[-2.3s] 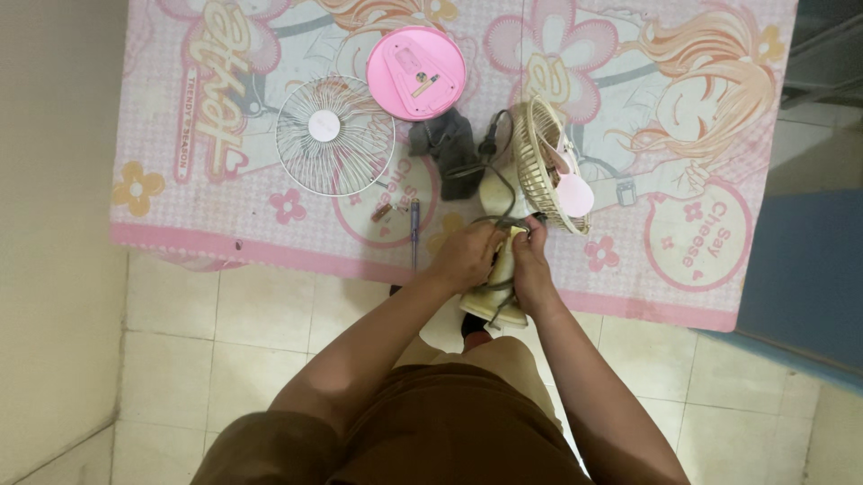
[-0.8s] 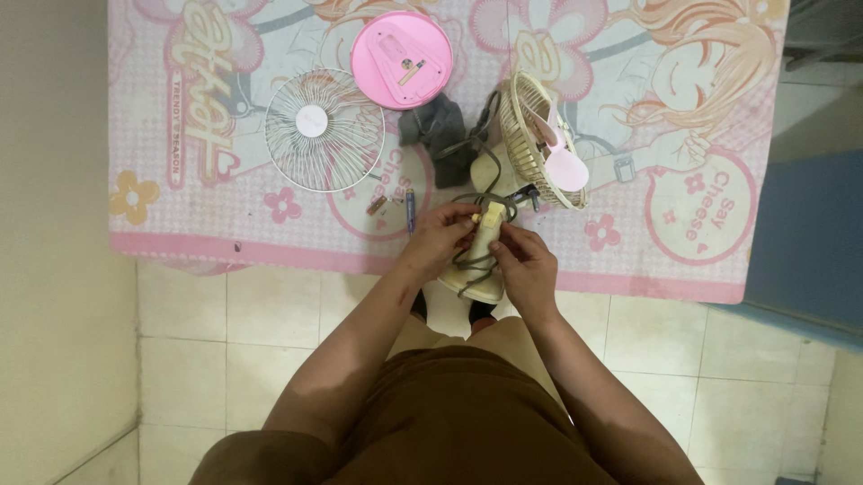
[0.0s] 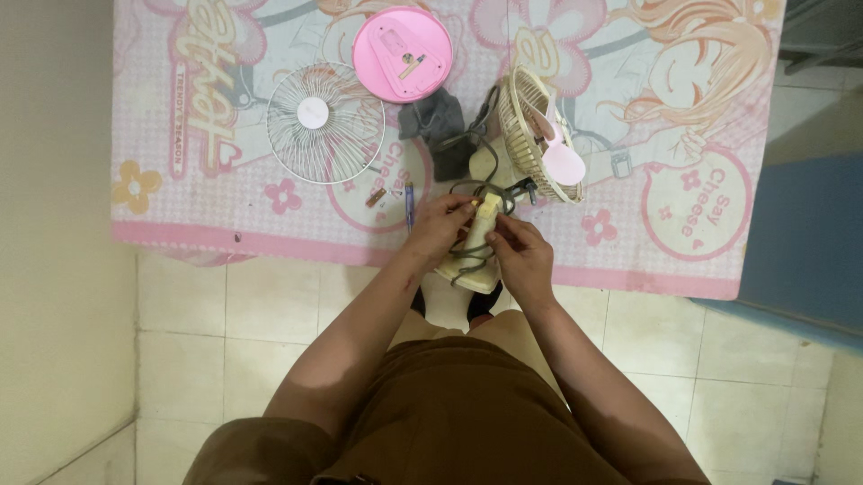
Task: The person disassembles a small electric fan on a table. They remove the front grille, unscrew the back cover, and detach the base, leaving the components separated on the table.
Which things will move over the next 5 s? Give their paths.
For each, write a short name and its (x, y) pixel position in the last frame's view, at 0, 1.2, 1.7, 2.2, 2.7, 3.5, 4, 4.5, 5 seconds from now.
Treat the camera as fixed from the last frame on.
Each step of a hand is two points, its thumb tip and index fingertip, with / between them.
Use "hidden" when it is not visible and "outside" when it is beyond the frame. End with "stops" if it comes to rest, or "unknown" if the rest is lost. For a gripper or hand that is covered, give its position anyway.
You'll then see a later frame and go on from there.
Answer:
cream desk fan with pink blades and cord: (508, 178) (507, 182) (506, 183) (503, 180) (503, 181) (503, 178) (495, 167) stops
small bolt with yellow knob: (475, 202) (473, 214) (472, 212) (471, 210) (470, 208) (470, 207) (459, 193) hidden hidden
left hand: (471, 208)/(480, 202) (470, 219)/(481, 206) (470, 211)/(476, 205) (471, 209)/(477, 201) (466, 210)/(475, 205) (468, 210)/(477, 204) (460, 195)/(468, 190) stops
right hand: (490, 236)/(497, 217) (498, 225)/(500, 220) (494, 224)/(497, 218) (493, 227)/(497, 218) (491, 226)/(495, 220) (491, 225)/(494, 221) (481, 212)/(483, 206) stops

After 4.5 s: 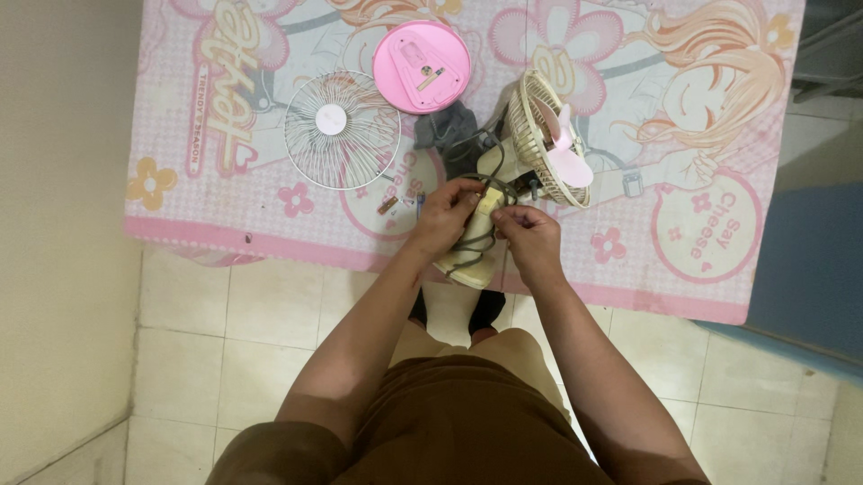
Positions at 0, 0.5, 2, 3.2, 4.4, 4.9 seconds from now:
left hand: (476, 196)/(483, 189) (472, 200)/(482, 190) (460, 190)/(467, 189) (402, 195)/(394, 191) (414, 221)/(418, 217) (461, 219)/(453, 203)
right hand: (496, 215)/(497, 214) (500, 216)/(499, 213) (490, 223)/(489, 217) (493, 230)/(494, 224) (508, 228)/(508, 231) (513, 207)/(507, 213)

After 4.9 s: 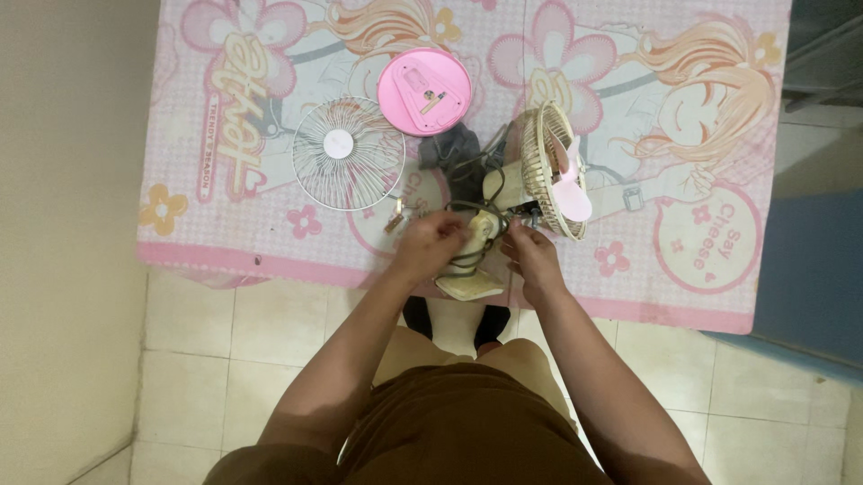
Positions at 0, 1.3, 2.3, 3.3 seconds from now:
cream desk fan with pink blades and cord: (514, 197) (513, 204) (507, 196) (512, 177)
left hand: (465, 236)/(457, 221) (487, 245)/(491, 234) (486, 234)/(484, 222) (485, 236)/(475, 203)
right hand: (515, 223)/(509, 229) (520, 205)/(508, 208) (543, 229)/(560, 211) (549, 193)/(550, 194)

